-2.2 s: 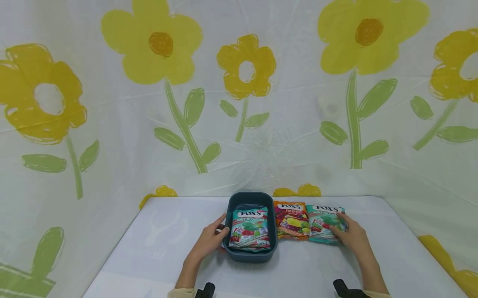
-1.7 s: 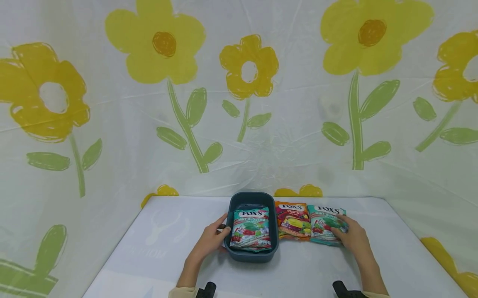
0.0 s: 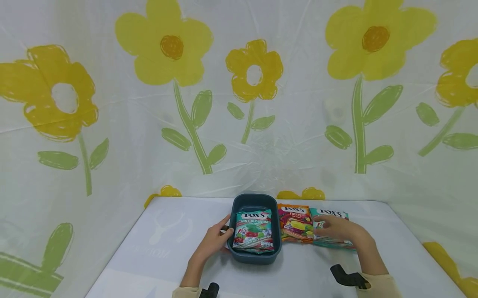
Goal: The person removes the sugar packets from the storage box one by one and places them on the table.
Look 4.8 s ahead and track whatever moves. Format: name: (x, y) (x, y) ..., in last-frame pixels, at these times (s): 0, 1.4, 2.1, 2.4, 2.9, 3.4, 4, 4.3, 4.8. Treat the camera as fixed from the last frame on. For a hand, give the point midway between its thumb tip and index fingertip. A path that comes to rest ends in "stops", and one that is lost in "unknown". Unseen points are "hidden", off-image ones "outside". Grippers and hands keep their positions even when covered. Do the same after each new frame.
right hand: (312, 228) (291, 228) (281, 229) (277, 230) (269, 228) (261, 225) (253, 230) stops

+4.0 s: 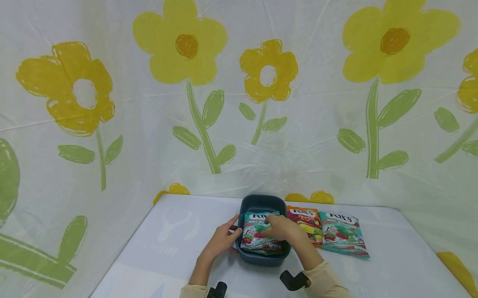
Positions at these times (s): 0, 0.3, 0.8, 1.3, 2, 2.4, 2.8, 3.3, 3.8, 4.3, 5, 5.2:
teal Fox's mint candy bag: (261, 232) (261, 232) (261, 232) (260, 232) (259, 231) (257, 230) (253, 227) (252, 226) (251, 224) (251, 224) (254, 223) (255, 223)
right hand: (262, 231) (261, 233) (262, 233) (261, 229) (260, 227) (258, 224) (249, 218) (243, 213) (244, 212) (246, 213) (255, 213) (257, 212)

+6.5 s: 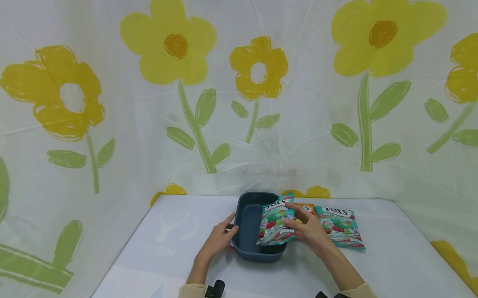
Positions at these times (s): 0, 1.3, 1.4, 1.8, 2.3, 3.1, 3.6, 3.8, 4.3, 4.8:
teal Fox's mint candy bag: (277, 222) (300, 226) (303, 227) (311, 235) (310, 249) (308, 262) (309, 264) stops
right hand: (284, 212) (312, 218) (315, 219) (320, 225) (319, 237) (318, 252) (318, 257) (318, 260) (318, 263) (319, 264)

